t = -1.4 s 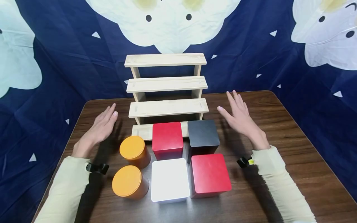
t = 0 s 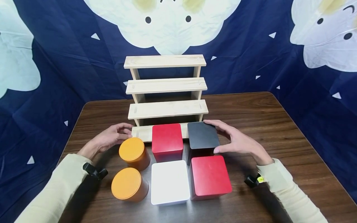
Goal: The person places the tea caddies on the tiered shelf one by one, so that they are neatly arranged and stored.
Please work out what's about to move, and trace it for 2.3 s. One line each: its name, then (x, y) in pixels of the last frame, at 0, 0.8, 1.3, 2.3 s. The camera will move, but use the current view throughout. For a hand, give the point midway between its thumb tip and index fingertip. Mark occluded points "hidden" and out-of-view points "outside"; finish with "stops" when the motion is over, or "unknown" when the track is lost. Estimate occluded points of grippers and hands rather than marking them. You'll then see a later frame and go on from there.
black rectangular tea caddy: (202, 141) (207, 139) (211, 128) (182, 70)
right hand: (205, 136) (211, 133) (218, 119) (187, 56)

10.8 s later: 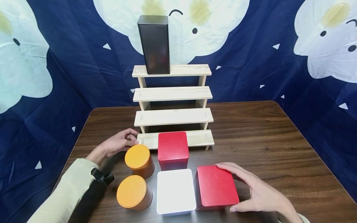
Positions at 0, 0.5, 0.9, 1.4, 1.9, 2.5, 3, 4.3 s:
red rectangular tea caddy: (217, 187) (218, 183) (219, 172) (219, 159) (220, 144) (216, 127) (211, 111) (196, 65)
right hand: (220, 187) (223, 182) (224, 170) (226, 156) (226, 139) (222, 119) (218, 100) (202, 49)

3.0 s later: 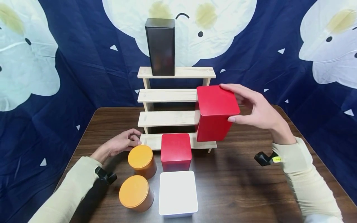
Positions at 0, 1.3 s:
red rectangular tea caddy: (216, 113) (201, 68)
right hand: (223, 102) (207, 52)

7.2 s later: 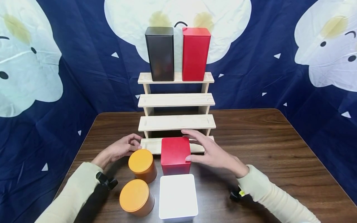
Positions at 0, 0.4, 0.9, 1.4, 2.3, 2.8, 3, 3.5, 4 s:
red rectangular tea caddy: (176, 156) (176, 156) (176, 156) (176, 156) (176, 155) (176, 153) (175, 152) (175, 150) (174, 144)
right hand: (179, 146) (179, 152) (178, 154) (178, 154) (179, 152) (179, 149) (178, 148) (179, 145) (178, 137)

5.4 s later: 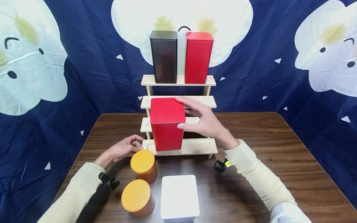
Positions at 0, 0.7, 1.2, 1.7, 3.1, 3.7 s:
red rectangular tea caddy: (168, 123) (166, 110) (165, 100) (163, 95) (162, 85) (162, 85)
right hand: (173, 112) (172, 97) (171, 87) (167, 80) (167, 69) (167, 68)

